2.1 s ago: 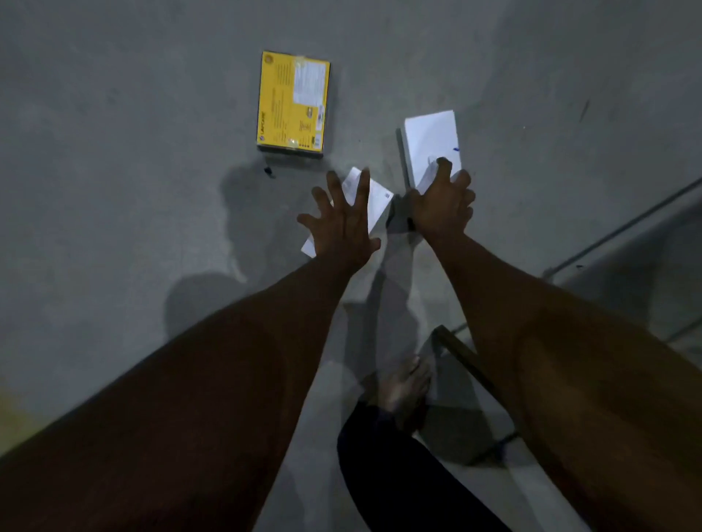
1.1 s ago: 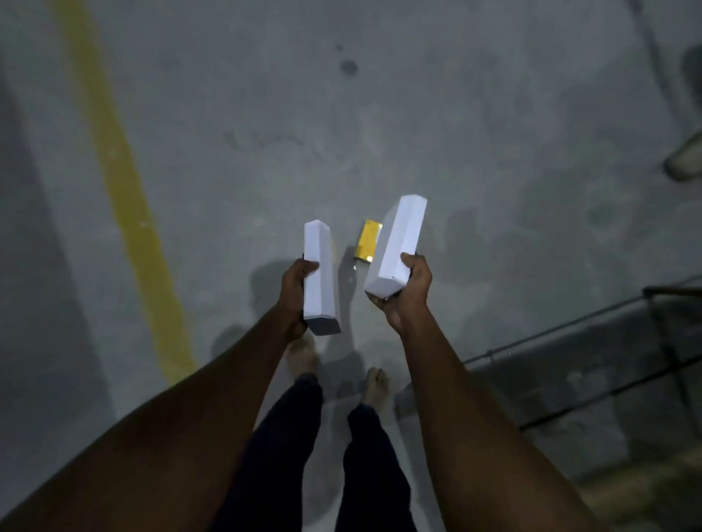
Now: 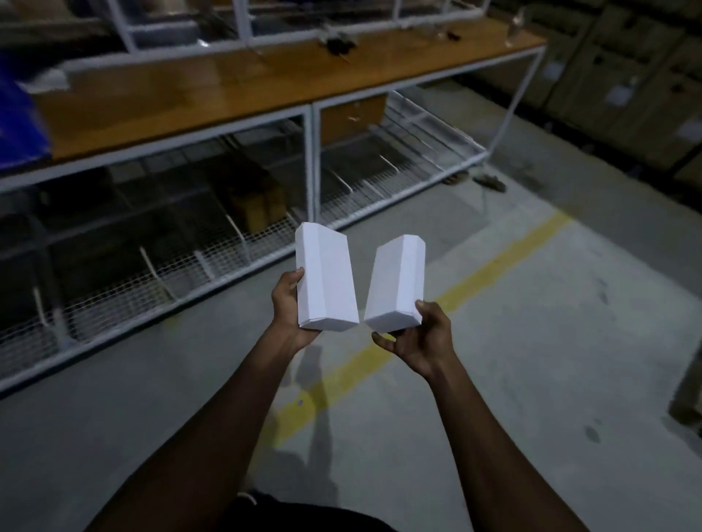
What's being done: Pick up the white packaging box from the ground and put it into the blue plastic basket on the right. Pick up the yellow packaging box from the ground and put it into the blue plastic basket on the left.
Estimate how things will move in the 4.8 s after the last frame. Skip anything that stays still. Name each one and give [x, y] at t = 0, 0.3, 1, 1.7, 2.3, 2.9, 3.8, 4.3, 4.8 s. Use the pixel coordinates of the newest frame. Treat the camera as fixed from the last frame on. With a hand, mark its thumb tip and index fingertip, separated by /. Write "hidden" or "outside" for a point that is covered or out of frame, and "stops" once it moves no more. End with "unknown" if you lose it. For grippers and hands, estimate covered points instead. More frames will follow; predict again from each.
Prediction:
white packaging box: [326, 276] [150, 228] outside outside outside outside hidden hidden hidden
white packaging box: [396, 283] [228, 225] outside outside outside outside hidden hidden hidden
left hand: [308, 269]/[329, 271] [158, 227]/[163, 227] outside outside outside [27, 65]/[23, 27] [344, 289]/[375, 262] [459, 375]/[495, 368] [541, 428]/[579, 431]
right hand: [407, 306]/[394, 292] [245, 254]/[241, 241] outside/[21, 175] outside outside [36, 77]/[78, 79] [355, 302]/[391, 301] [466, 415]/[491, 431] [526, 472]/[559, 485]

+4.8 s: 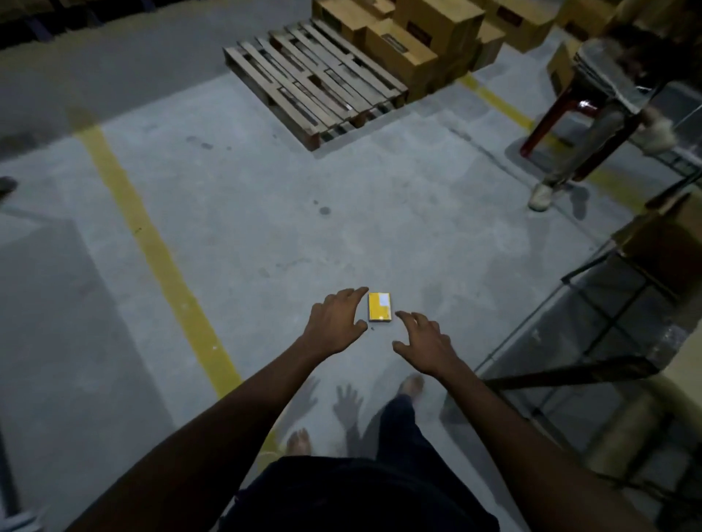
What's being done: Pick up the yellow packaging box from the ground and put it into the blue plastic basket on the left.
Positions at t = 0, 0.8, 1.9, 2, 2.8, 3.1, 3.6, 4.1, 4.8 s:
yellow charger box: [380, 306] [380, 306] [375, 274] [373, 267] [301, 259] [223, 380] outside hidden hidden
left hand: [362, 322]/[363, 286] [381, 256]/[374, 252] [374, 268]/[366, 269] [367, 253]/[362, 257] [284, 277]/[280, 280] [217, 428]/[211, 421] unknown
right hand: [394, 343]/[400, 313] [403, 270]/[411, 264] [372, 278]/[377, 279] [373, 279]/[377, 268] [310, 219]/[330, 223] [233, 331]/[254, 331] outside unknown

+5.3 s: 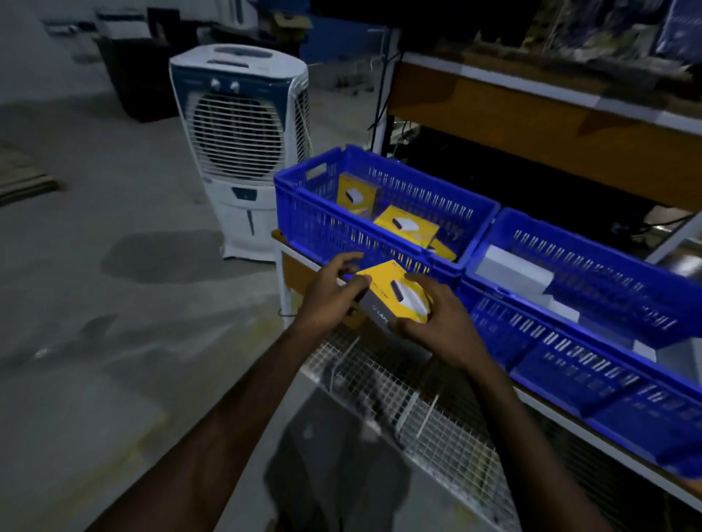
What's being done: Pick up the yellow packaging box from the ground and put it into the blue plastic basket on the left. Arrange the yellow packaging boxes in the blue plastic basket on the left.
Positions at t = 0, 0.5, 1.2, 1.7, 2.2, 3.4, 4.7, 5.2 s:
yellow charger box: [393, 298] [394, 216] [344, 206] stops
yellow charger box: [406, 226] [406, 226] [406, 226] [406, 226] [394, 229] [401, 191] [393, 202] [393, 200]
left hand: [368, 274]/[366, 255] [348, 211]/[352, 203] [345, 154]/[347, 149] [388, 172]/[392, 174] [398, 207]/[399, 206] [388, 183]/[395, 171] [369, 206]/[380, 202] [374, 197]/[381, 198]
right hand: [393, 320]/[404, 273] [384, 223]/[406, 193] [343, 186]/[348, 182] [407, 194]/[409, 193] [409, 206]/[409, 207] [423, 179]/[430, 200] [410, 215]/[410, 214] [417, 205]/[417, 213]

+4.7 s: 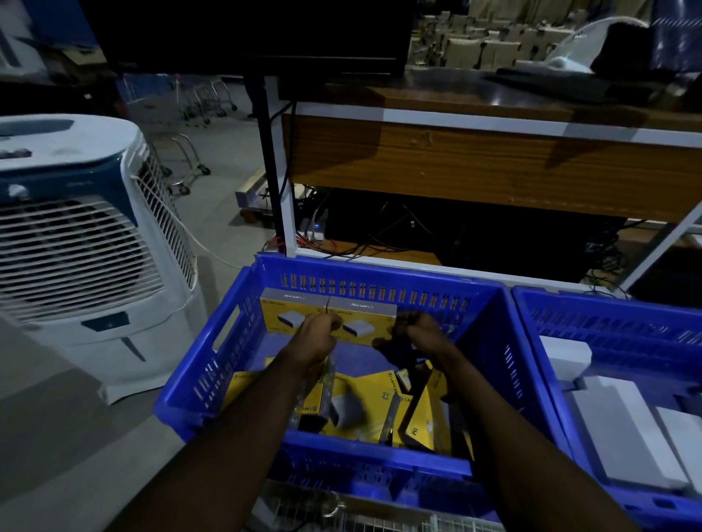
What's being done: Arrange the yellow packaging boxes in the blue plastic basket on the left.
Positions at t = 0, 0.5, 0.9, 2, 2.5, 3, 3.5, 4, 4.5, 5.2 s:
yellow charger box: [316, 395] [316, 395] [316, 395] [383, 325] [366, 326] [358, 326] [342, 320] [334, 340] [331, 337] [316, 326]
yellow charger box: [361, 321] [362, 323] [350, 330] hidden hidden hidden hidden [355, 315] stops
left hand: [326, 337]/[336, 319] [331, 324]/[339, 318] [315, 306]/[322, 302] [369, 312]/[367, 292] [350, 299]/[342, 299] [340, 315]/[335, 306] [326, 322]/[318, 298] [318, 340]/[318, 311] [321, 336]/[306, 331] [309, 342]/[305, 346]
right hand: [394, 335]/[390, 330] [397, 318]/[399, 326] [349, 325]/[359, 332] [420, 299]/[410, 313] [423, 302]/[421, 330] [385, 309]/[390, 324] [372, 328]/[379, 316] [359, 342]/[359, 319] [359, 335]/[365, 325] [353, 332]/[363, 338]

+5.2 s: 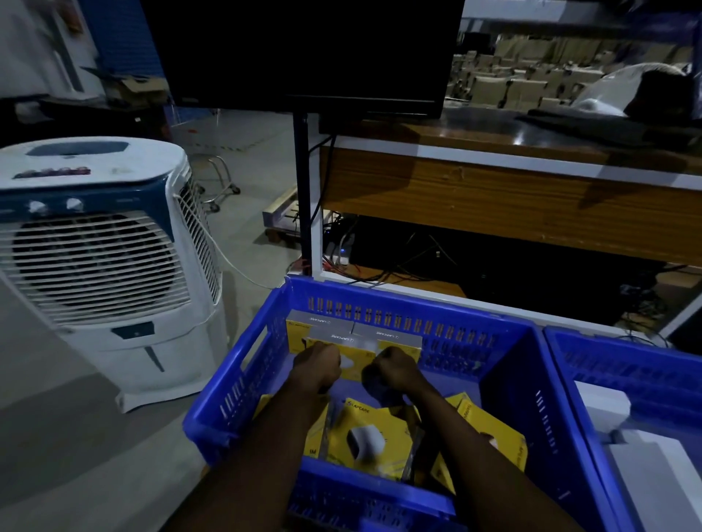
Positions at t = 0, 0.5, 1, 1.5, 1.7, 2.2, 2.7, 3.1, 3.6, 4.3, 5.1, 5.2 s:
yellow charger box: [342, 353] [314, 345] [311, 345] stops
yellow charger box: [296, 426] [296, 426] [296, 426] [306, 425] [321, 414] [399, 356] [397, 363] [384, 362] stops
yellow charger box: [371, 439] [371, 439] [371, 439] [371, 439] [371, 439] [371, 439] [371, 439] [371, 439] [371, 439] [373, 440] [396, 398] [396, 392]
left hand: [332, 368]/[327, 371] [318, 364]/[316, 354] [328, 351]/[331, 359] [333, 335]/[338, 346] [335, 327]/[336, 342] [367, 322]/[366, 339] [370, 334]/[364, 321] [356, 348]/[357, 323] [348, 356]/[355, 347] [363, 407]/[377, 389] [393, 357]/[389, 359] [390, 349]/[387, 352]
right hand: [376, 361]/[387, 369] [351, 388]/[349, 360] [325, 393]/[320, 384] [325, 396]/[320, 391] [343, 375]/[342, 383] [447, 327]/[430, 332] [431, 337]/[438, 354] [426, 365]/[427, 350] [419, 372]/[420, 348] [426, 359]/[423, 337] [477, 393]/[471, 385] [462, 387]/[456, 379]

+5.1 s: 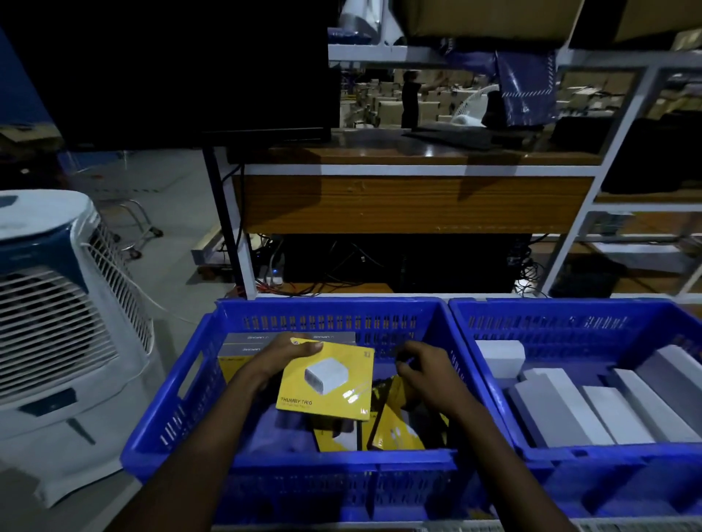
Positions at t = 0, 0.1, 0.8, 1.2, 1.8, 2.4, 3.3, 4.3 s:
yellow charger box: [326, 380] [324, 373] [273, 376] [277, 381] [256, 380] [249, 381] stops
yellow charger box: [406, 419] [406, 419] [406, 419] [406, 419] [406, 419] [406, 419] [413, 416] [346, 339]
left hand: [323, 349]/[322, 353] [319, 342]/[319, 347] [264, 350]/[260, 349] [271, 381]/[260, 360] [265, 390]/[257, 385] [261, 398]/[258, 393] [410, 369]/[398, 374] [319, 304]/[325, 311]
right hand: [399, 363]/[393, 358] [385, 361]/[380, 356] [293, 343]/[299, 335] [302, 375]/[311, 360] [304, 375]/[305, 381] [286, 410]/[283, 381] [443, 373]/[446, 345] [369, 328]/[376, 308]

